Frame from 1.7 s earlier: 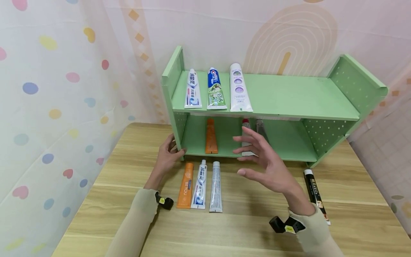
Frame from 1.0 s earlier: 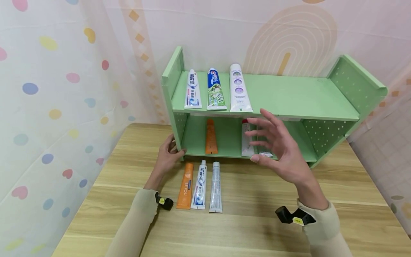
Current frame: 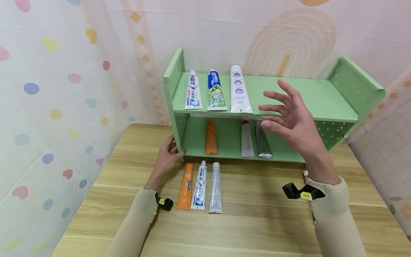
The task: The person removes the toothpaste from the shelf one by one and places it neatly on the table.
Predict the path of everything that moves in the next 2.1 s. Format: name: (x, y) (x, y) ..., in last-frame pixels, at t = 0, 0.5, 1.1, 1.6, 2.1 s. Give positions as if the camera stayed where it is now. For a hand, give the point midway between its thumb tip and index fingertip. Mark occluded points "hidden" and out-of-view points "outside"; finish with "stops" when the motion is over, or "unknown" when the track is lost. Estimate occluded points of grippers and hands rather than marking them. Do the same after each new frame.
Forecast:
right hand: (261, 102) (262, 92) (251, 83) (243, 79) (235, 81)

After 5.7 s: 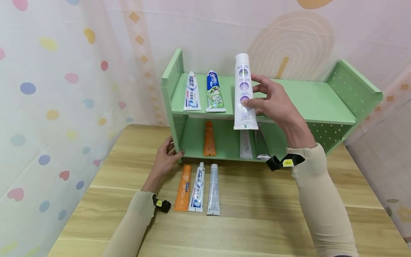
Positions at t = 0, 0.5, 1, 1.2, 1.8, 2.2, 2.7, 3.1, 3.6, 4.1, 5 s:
white toothpaste tube with purple circles: (244, 92) (246, 98) (250, 105) (251, 107) (253, 117) (254, 127) (251, 137) (248, 147) (245, 156) (245, 163) (240, 181)
right hand: (235, 89) (238, 95) (241, 102) (243, 105) (245, 115) (247, 125) (243, 136) (240, 145) (236, 153) (237, 159) (231, 176)

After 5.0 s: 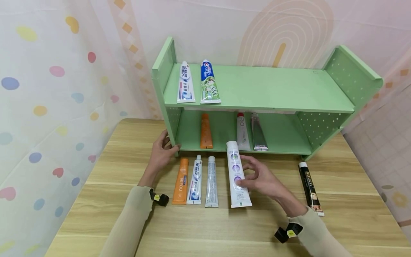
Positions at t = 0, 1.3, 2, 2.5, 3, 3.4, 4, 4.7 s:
white toothpaste tube with purple circles: (237, 174) (227, 183) stops
right hand: (228, 169) (219, 178) (221, 181) (221, 184) (224, 178) (226, 169) (231, 148) (239, 131)

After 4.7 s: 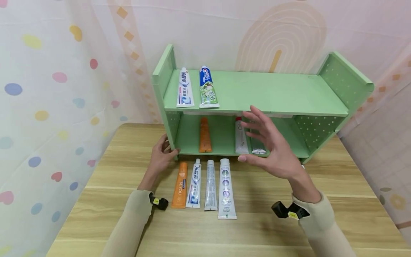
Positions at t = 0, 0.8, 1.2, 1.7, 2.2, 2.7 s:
right hand: (236, 133) (234, 106) (231, 95) (225, 85) (215, 81) (208, 81)

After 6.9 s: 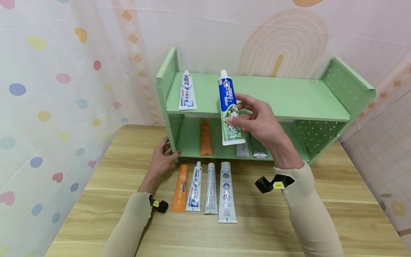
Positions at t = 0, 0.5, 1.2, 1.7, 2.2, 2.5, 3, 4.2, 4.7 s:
blue and green Crest toothpaste tube: (229, 109) (236, 121) (242, 142) (241, 156) (242, 167) (244, 171) (245, 179) (244, 191) (243, 191)
right hand: (220, 107) (228, 119) (233, 140) (233, 154) (233, 164) (235, 168) (235, 175) (233, 187) (234, 187)

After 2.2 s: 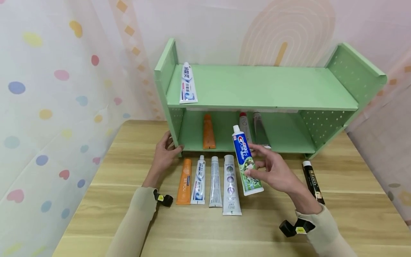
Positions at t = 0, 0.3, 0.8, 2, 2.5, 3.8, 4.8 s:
blue and green Crest toothpaste tube: (245, 161) (248, 165) (249, 173) (248, 185) stops
right hand: (237, 158) (238, 162) (238, 169) (237, 181) (238, 181) (240, 160) (238, 136)

